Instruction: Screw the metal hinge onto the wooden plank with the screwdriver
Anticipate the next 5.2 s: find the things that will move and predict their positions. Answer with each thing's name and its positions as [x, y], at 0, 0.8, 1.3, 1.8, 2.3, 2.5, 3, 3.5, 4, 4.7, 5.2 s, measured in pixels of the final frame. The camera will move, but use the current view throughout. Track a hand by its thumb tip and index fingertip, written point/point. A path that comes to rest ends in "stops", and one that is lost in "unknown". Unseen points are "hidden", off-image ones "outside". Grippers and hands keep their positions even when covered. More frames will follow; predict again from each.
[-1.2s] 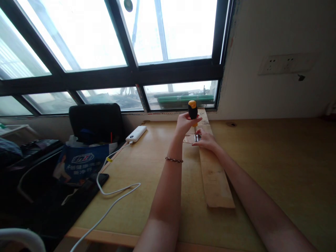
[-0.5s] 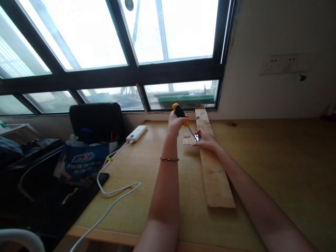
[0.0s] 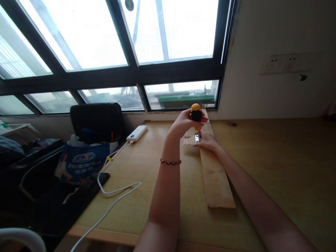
black and yellow screwdriver: [197, 121] [166, 133] [169, 147] [169, 146] [166, 147] [164, 148] [164, 149] [167, 142] [179, 121] [182, 123] [186, 122]
left hand: [204, 125]/[203, 115] [162, 126]/[162, 128] [164, 142]/[166, 143] [161, 143]/[166, 142] [159, 143]/[166, 141] [158, 144]/[165, 141] [158, 144]/[164, 147] [160, 137]/[166, 141] [185, 117]/[182, 120] [188, 119]/[185, 122] [194, 121]/[191, 121]
right hand: [193, 146]/[197, 134] [196, 145]/[201, 129] [224, 151]/[226, 149] [229, 146]/[228, 148] [227, 147]/[225, 149] [224, 150]/[223, 151] [203, 142]/[206, 130] [202, 140]/[204, 128] stops

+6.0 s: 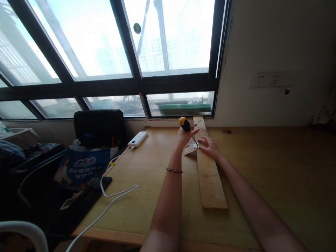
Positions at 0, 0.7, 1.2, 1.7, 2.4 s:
black and yellow screwdriver: [188, 130] [189, 129] [190, 129] [190, 127] [196, 127]
left hand: [198, 130]/[191, 131] [198, 130]/[189, 127] [200, 131]/[191, 128] [197, 131]/[189, 123] [201, 131]/[197, 127]

